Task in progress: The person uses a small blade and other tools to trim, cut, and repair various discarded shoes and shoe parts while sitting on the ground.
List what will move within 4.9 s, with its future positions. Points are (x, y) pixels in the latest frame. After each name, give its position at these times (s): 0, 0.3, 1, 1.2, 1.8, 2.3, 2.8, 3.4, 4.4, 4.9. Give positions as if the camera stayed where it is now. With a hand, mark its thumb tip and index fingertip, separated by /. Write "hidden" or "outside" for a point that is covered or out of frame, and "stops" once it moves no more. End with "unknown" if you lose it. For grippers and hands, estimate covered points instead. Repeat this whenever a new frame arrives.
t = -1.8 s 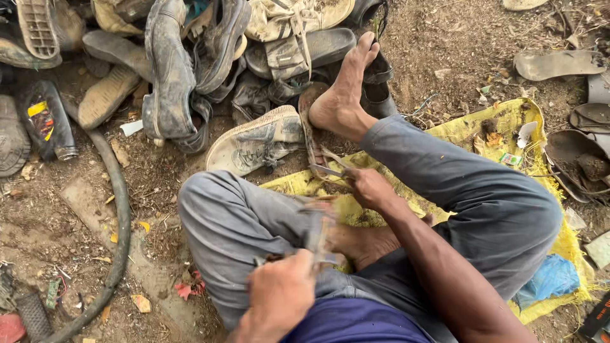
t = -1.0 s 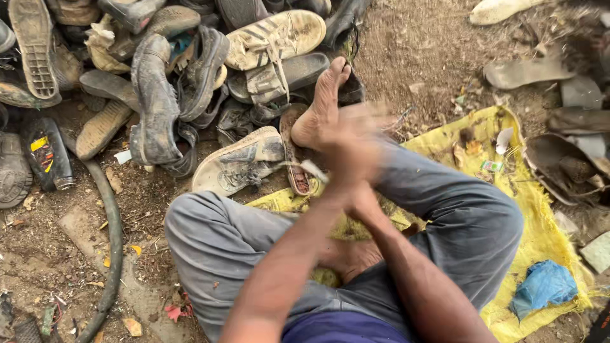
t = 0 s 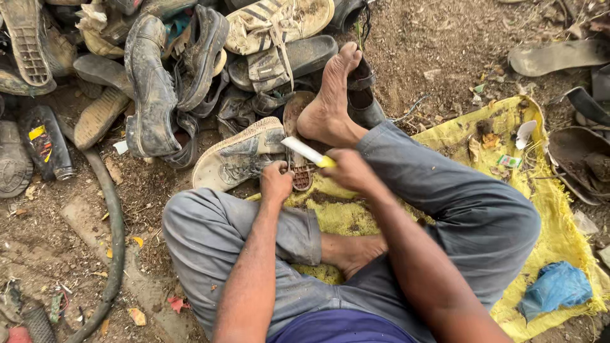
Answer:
yellow-handled knife: (311, 154) (495, 110) (333, 158) (352, 166) (336, 148) (322, 150) (328, 156) (304, 179) (305, 187) (300, 196)
grey lace-up sneaker: (240, 156) (240, 156) (240, 156) (251, 155) (254, 172) (264, 162) (292, 153) (291, 163) (287, 160) (293, 158)
left hand: (292, 170)/(287, 162) (296, 162)/(289, 167) (185, 163)/(189, 152) (265, 153)/(247, 116) (283, 172)/(282, 183) (243, 171)/(241, 163) (289, 163)/(277, 163) (287, 182)/(288, 187) (286, 175)/(286, 180) (290, 177)/(293, 175)
right hand: (322, 173)/(328, 166) (461, 108)/(458, 108) (322, 161)/(319, 157) (336, 169)/(332, 163) (331, 163)/(329, 160) (325, 166)/(326, 163) (334, 164)/(338, 158) (314, 191)/(322, 191) (310, 196)/(315, 196) (295, 204)/(297, 211)

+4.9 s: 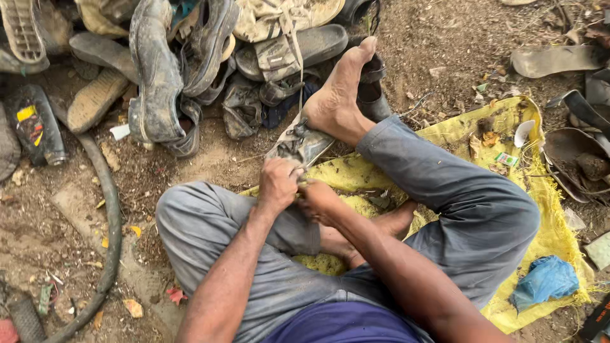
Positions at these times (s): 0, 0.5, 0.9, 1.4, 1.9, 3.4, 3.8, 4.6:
yellow-handled knife: (303, 189) (293, 208) (313, 206) (300, 169) (247, 110) (341, 200) (314, 224) (346, 238)
grey lace-up sneaker: (300, 149) (305, 156) (304, 156) (302, 159) (288, 177) (336, 162) (338, 158) (340, 166)
olive green shoe strip: hidden hidden hidden (290, 176) (216, 105) (602, 85) stops
left hand: (295, 168)/(298, 167) (294, 169)/(296, 166) (289, 182)/(286, 178) (272, 198)/(278, 198) (266, 199)/(275, 195) (347, 178)/(345, 179) (346, 165)/(344, 165) (326, 185)/(332, 184)
right hand: (298, 197)/(300, 204) (287, 211)/(287, 217) (306, 217)/(309, 225) (301, 174)/(298, 174) (220, 119)/(218, 120) (334, 215)/(334, 220) (319, 201)/(318, 208) (344, 237)/(347, 251)

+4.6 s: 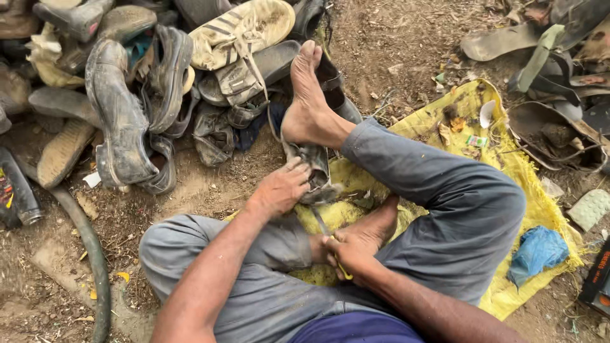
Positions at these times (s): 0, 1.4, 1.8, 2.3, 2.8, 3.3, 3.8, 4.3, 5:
yellow-handled knife: (327, 236) (305, 175) (300, 169) (307, 165) (300, 157) (287, 163) (287, 183) (298, 164) (307, 164)
grey lace-up sneaker: (309, 167) (288, 149) (269, 138) (273, 148) (274, 140) (272, 142) (270, 143) (276, 146) (277, 159)
pale sneaker sole: hidden (247, 161) (244, 167) (236, 180) (235, 182) (234, 185) (239, 189) (257, 191) hidden
left hand: (298, 188)/(304, 186) (310, 160)/(304, 156) (296, 143)/(291, 153) (298, 172)/(280, 143) (287, 158)/(288, 144) (287, 154)/(280, 142) (285, 150)/(278, 144) (290, 149)/(285, 146) (281, 151)/(281, 149)
right hand: (325, 236)/(330, 249) (300, 183)/(298, 194) (295, 173)/(293, 177) (307, 174)/(312, 180) (300, 162)/(296, 169) (286, 170)/(289, 183) (285, 190)/(282, 201) (300, 171)/(294, 176) (310, 174)/(308, 184)

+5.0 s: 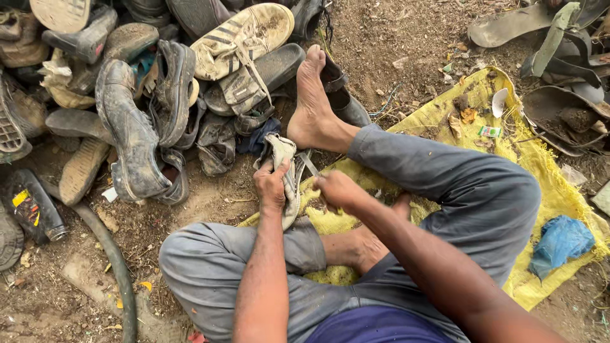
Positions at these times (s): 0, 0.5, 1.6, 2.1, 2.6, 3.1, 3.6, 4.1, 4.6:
yellow-handled knife: (313, 169) (307, 212) (318, 184) (310, 164) (312, 187) (311, 184) (328, 213) (331, 220) (337, 224)
grey lace-up sneaker: (282, 167) (282, 166) (275, 163) (280, 153) (281, 154) (279, 159) (290, 163) (290, 167) (287, 162)
left hand: (285, 158)/(286, 156) (284, 157)/(286, 154) (297, 166)/(280, 168) (292, 158)/(278, 155) (289, 159)/(284, 170) (289, 159)/(282, 173) (286, 160)/(286, 173) (280, 162)/(284, 175) (302, 217)/(305, 207)
right hand: (316, 178)/(315, 188) (305, 218)/(308, 227) (326, 196)/(322, 182) (318, 177)/(315, 178) (316, 193)/(309, 180) (318, 190)/(309, 184) (325, 211)/(322, 207) (338, 231)/(333, 219) (349, 241)/(341, 223)

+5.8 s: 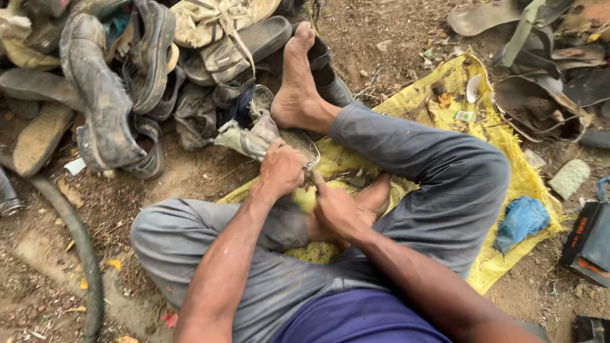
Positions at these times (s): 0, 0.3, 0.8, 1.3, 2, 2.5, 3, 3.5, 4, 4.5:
yellow-handled knife: (315, 175) (309, 184) (290, 173) (308, 185) (288, 168) (272, 165) (259, 157) (270, 163) (284, 165) (285, 157)
grey lace-up sneaker: (259, 141) (254, 139) (258, 136) (253, 152) (265, 155) (247, 156) (240, 155) (244, 138) (268, 137) (255, 124)
pale sneaker sole: (300, 148) (304, 148) (308, 149) (300, 154) (269, 134) stops
left hand: (302, 167)/(298, 167) (307, 151)/(299, 153) (300, 128)/(294, 139) (291, 179)/(286, 157) (265, 135)/(264, 132) (244, 139)/(249, 131) (218, 138)/(222, 128) (200, 100)/(213, 105) (232, 145)/(240, 135) (232, 140)/(245, 142)
right hand: (321, 195)/(319, 170) (312, 194)/(312, 173) (287, 180)/(290, 169) (307, 184)/(307, 179) (296, 178)/(299, 172) (276, 171)/(278, 169) (259, 162)/(262, 163) (274, 172)/(269, 177) (286, 171)/(280, 173) (288, 163)/(287, 171)

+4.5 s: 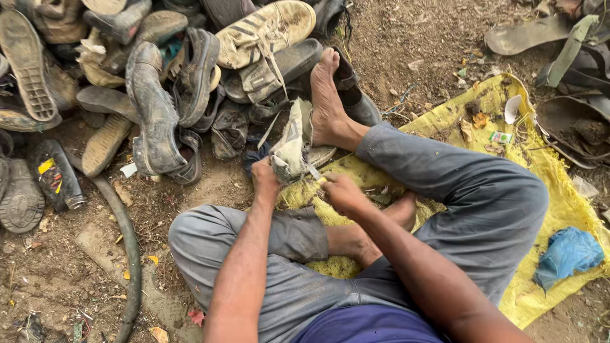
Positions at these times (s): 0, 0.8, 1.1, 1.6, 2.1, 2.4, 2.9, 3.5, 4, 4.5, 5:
yellow-handled knife: (317, 175) hidden hidden (277, 189) (297, 188) (297, 187) (300, 186) (308, 172) (282, 169) (283, 223) (275, 207)
grey lace-up sneaker: (291, 145) (278, 154) (269, 138) (199, 158) (194, 156) (219, 165) (219, 165) (219, 165) (219, 165) (231, 175) (218, 170)
pale sneaker sole: (316, 154) (316, 154) (316, 154) (316, 154) (316, 154) (316, 154) (316, 154) (299, 165) (297, 157) (293, 168) (293, 168)
left hand: (270, 158)/(282, 160) (269, 160)/(269, 168) (260, 159)/(257, 155) (209, 160)/(209, 157) (205, 170)/(207, 176) (270, 162)/(266, 159) (263, 159)/(257, 152) (273, 162)/(275, 165) (271, 152)/(267, 159) (219, 157)/(214, 156) (292, 161)/(282, 144)
right hand: (320, 182)/(319, 189) (297, 195)/(293, 196) (292, 187)/(288, 186) (285, 203)/(286, 196) (306, 201)/(306, 191) (303, 198)/(305, 187) (307, 198)/(309, 187) (313, 178)/(310, 166) (283, 175)/(280, 160) (291, 230)/(276, 213) (274, 217)/(278, 219)

